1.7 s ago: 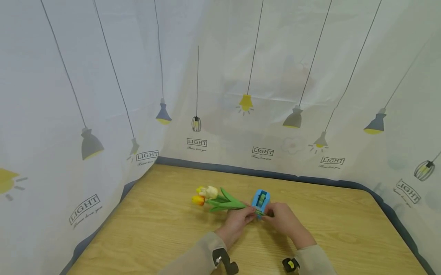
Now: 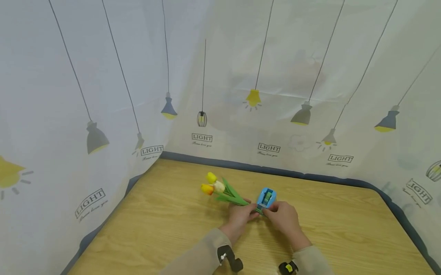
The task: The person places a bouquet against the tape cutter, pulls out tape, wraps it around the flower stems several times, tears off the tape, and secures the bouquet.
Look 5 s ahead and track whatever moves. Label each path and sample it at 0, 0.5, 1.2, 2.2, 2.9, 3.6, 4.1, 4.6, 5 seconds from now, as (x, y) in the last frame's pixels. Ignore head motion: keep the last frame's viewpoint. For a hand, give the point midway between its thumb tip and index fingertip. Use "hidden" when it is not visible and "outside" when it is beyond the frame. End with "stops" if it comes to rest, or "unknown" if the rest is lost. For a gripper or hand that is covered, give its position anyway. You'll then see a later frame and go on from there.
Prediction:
tulip bouquet: (243, 202) (243, 202) (244, 203) (246, 181) stops
left hand: (253, 200) (254, 201) (253, 203) (255, 181) (253, 177) (253, 182) stops
right hand: (264, 208) (264, 208) (265, 210) (266, 206) (255, 208) (258, 204) (257, 205) (257, 207) (254, 208)

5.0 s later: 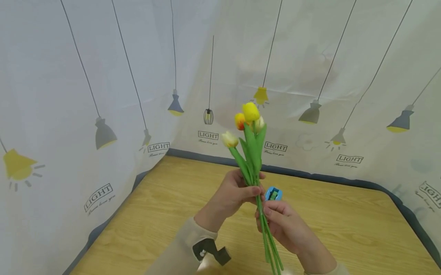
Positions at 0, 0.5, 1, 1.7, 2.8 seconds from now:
tulip bouquet: (256, 180) (248, 182) (248, 182) (246, 182) (227, 196)
left hand: (263, 181) (258, 178) (258, 178) (250, 186) (228, 198)
right hand: (260, 207) (261, 206) (259, 206) (258, 201) (279, 202)

